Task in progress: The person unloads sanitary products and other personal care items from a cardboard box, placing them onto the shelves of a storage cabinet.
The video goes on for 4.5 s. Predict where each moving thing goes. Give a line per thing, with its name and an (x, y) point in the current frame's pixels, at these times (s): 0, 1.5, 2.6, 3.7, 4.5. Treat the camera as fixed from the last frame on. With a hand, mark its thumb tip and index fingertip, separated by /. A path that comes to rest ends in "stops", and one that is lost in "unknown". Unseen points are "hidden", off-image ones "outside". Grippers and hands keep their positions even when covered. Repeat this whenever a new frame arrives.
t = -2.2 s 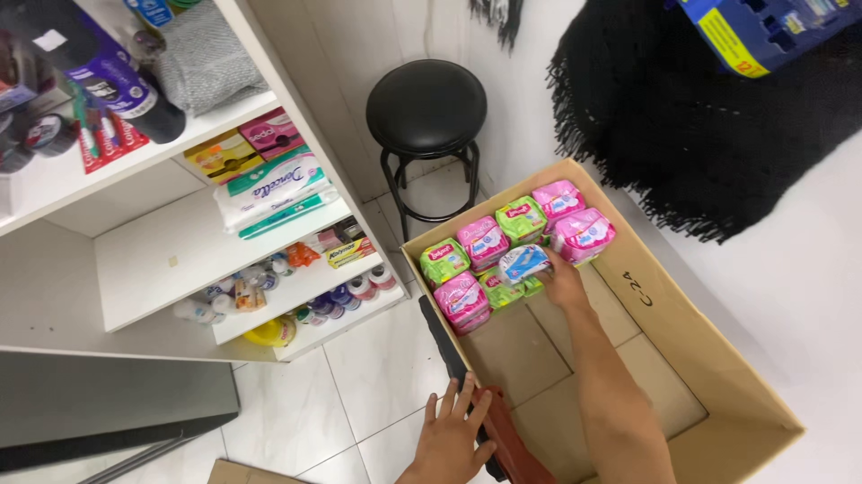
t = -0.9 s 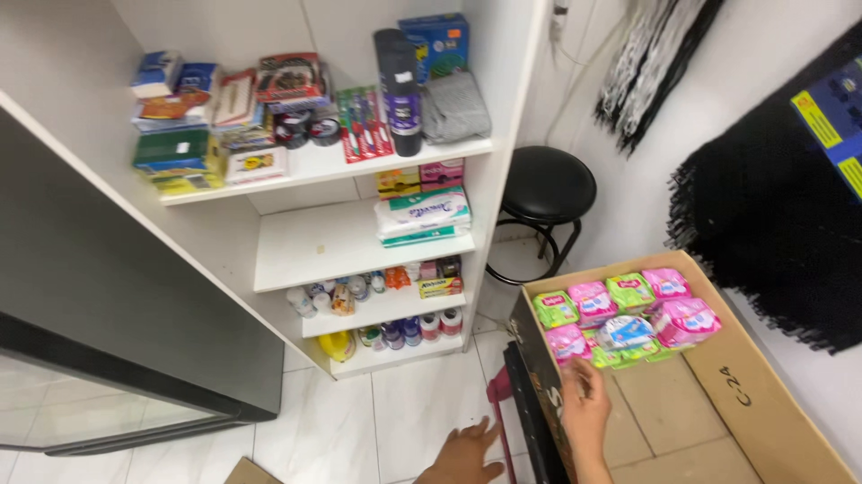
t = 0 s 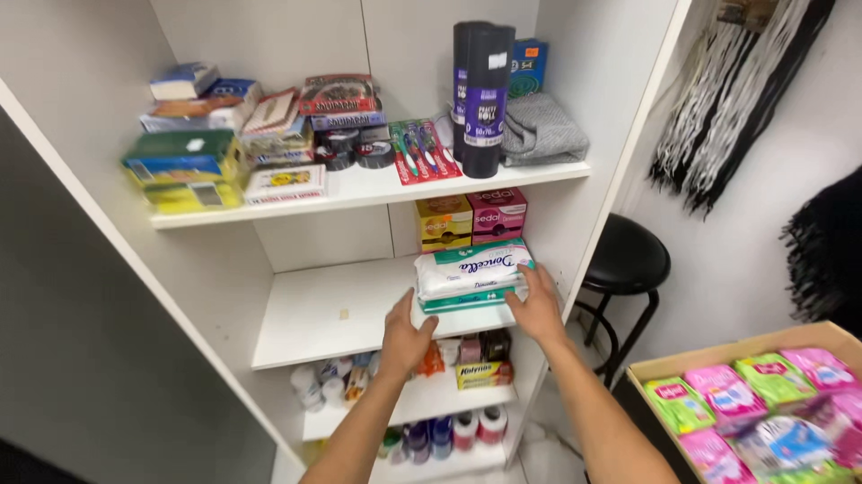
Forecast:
white and teal Doncella cotton pack: (473, 269) (488, 301) outside outside outside
left hand: (433, 317)/(412, 289) (431, 294)/(428, 288) outside outside outside
right hand: (507, 293)/(519, 265) (538, 299)/(544, 288) outside outside outside

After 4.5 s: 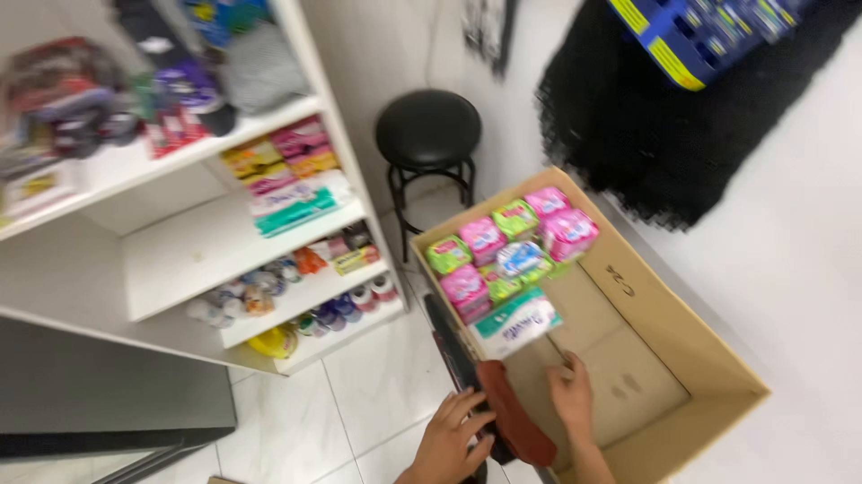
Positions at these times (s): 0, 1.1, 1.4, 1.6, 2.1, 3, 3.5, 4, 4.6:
white and teal Doncella cotton pack: (299, 206) (292, 206) (292, 192) (295, 193) (295, 201) (420, 319) (545, 334) (513, 311) (504, 315)
left hand: (491, 435)/(494, 416) (265, 231)/(234, 219) (265, 205)/(247, 196) (255, 200)/(242, 197) (259, 214)/(251, 210) (376, 340)/(366, 336) (507, 376)/(488, 331) (515, 382)/(498, 362) (517, 382)/(496, 368)
right hand: (551, 367)/(565, 352) (318, 215)/(336, 185) (308, 195)/(334, 181) (314, 183)/(336, 177) (318, 188)/(341, 178) (468, 306)/(473, 284) (585, 328)/(596, 309) (542, 301)/(554, 281) (531, 304)/(546, 275)

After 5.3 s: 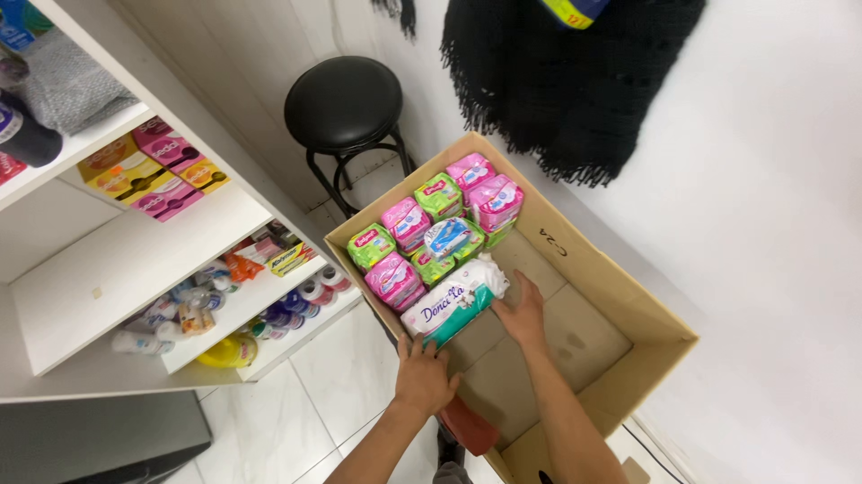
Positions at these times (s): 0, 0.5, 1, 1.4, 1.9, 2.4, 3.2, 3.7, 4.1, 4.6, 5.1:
yellow Sedal box: (121, 171) (121, 171) (121, 171) (121, 171) (121, 171) (121, 171) (132, 216) (132, 215) (129, 212) (212, 290) (314, 331)
pink Sedal box: (167, 198) (167, 198) (167, 198) (167, 198) (167, 198) (157, 183) (181, 223) (178, 213) stops
left hand: (462, 374)/(442, 359) (403, 406)/(393, 371) (246, 354)/(231, 333) (189, 268)/(169, 250) (186, 252)/(170, 235) (190, 260)/(168, 238) (167, 258)/(129, 234) (174, 256)/(127, 229) (153, 256)/(123, 230) (205, 322)/(189, 300) (301, 372)/(287, 346)
right hand: (494, 300)/(516, 270) (468, 351)/(466, 331) (291, 308)/(287, 297) (204, 249)/(200, 232) (171, 216)/(170, 198) (168, 217)/(172, 200) (202, 264)/(189, 248) (187, 241)/(174, 197) (189, 235)/(179, 192) (268, 308)/(277, 283) (366, 361)/(376, 326)

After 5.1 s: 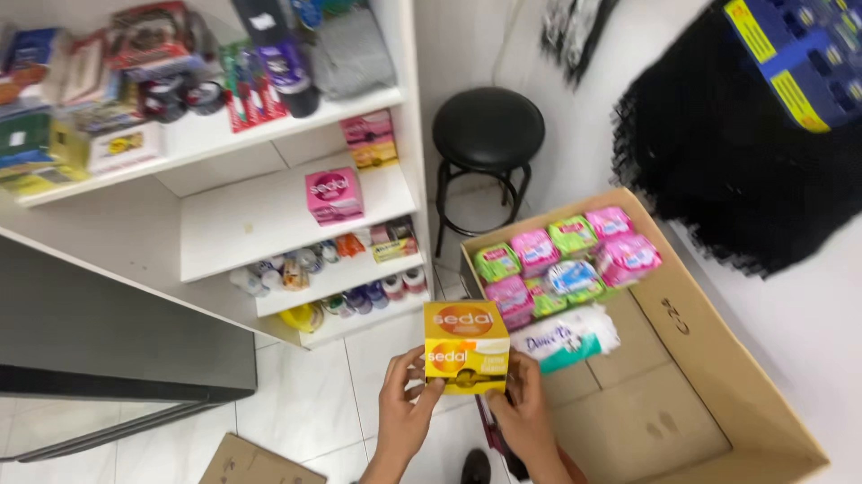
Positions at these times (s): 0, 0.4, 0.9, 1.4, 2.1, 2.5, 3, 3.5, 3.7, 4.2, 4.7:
yellow Sedal box: (466, 347) (574, 364) (669, 381) (648, 331) (639, 312) (630, 306) stops
left hand: (439, 378)/(428, 350) (541, 408)/(532, 368) (624, 443)/(621, 395) (587, 476)/(586, 453) (590, 472)/(576, 459) (586, 469)/(571, 459) (589, 470)/(595, 448) (426, 453)/(427, 436) (390, 404)/(401, 395) (321, 257)/(314, 240) (324, 234)/(298, 221)
right hand: (490, 388)/(504, 358) (575, 397)/(607, 356) (674, 384)/(701, 399) (654, 348)/(669, 355) (648, 327)/(660, 331) (656, 329)/(669, 337) (663, 391)/(664, 384) (493, 404)/(489, 403) (441, 373)/(442, 378) (385, 261)/(386, 258) (353, 181)/(356, 170)

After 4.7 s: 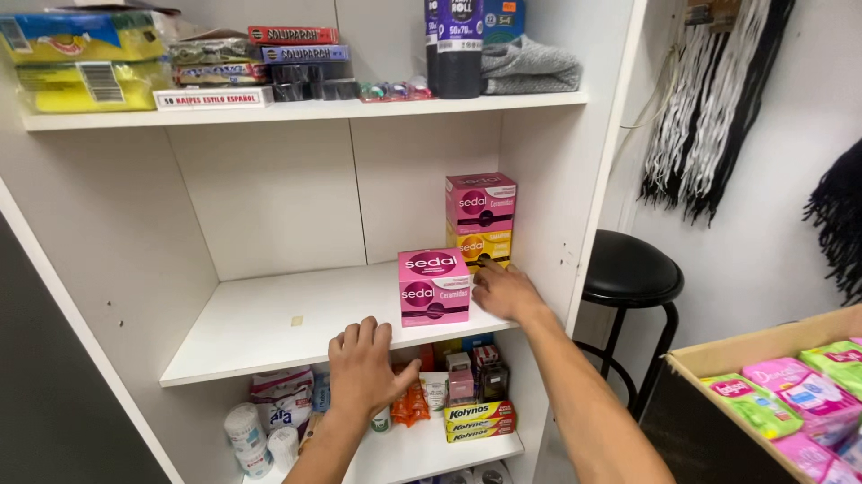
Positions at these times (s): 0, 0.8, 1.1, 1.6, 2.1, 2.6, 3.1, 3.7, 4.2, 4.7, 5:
pink Sedal box: (481, 203) (505, 224) (506, 227) (504, 230) (500, 232) (541, 273) outside outside outside outside outside
yellow Sedal box: (482, 250) (505, 278) (506, 282) (498, 270) stops
left hand: (417, 362)/(383, 338) (424, 359)/(387, 332) (423, 362)/(388, 331) (465, 306)/(435, 262) (498, 280)/(468, 238) (523, 291)/(509, 252) outside/(826, 471) unknown
right hand: (473, 288)/(472, 281) (486, 328)/(489, 310) (493, 332)/(494, 314) (518, 288)/(540, 239) (525, 281)/(543, 238) (582, 296)/(596, 258) outside unknown

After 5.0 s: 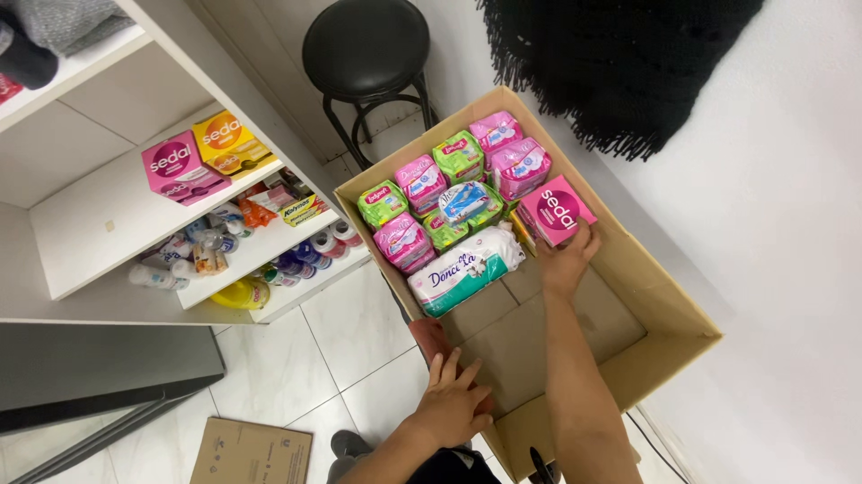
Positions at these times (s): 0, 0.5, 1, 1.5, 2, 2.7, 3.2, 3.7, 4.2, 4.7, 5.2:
pink Sedal box: (182, 168) (182, 168) (182, 168) (182, 168) (172, 161) (192, 201) (220, 195) (435, 250) (554, 290) (567, 263) (567, 250)
left hand: (489, 418)/(488, 394) (494, 418)/(495, 396) (342, 356)/(340, 333) (190, 226)/(155, 205) (190, 201)/(152, 177) (198, 224)/(148, 196) (215, 228)/(153, 182) (424, 286)/(391, 221) (541, 308)/(535, 275) (535, 282)/(530, 256) (551, 287)/(541, 253)
right hand: (540, 241)/(577, 217) (539, 253)/(583, 233) (367, 292)/(368, 279) (212, 218)/(214, 182) (212, 191)/(214, 155) (207, 221)/(224, 181) (254, 228)/(281, 182) (431, 295)/(487, 250) (552, 304)/(580, 306) (569, 289)/(591, 289) (565, 274)/(586, 268)

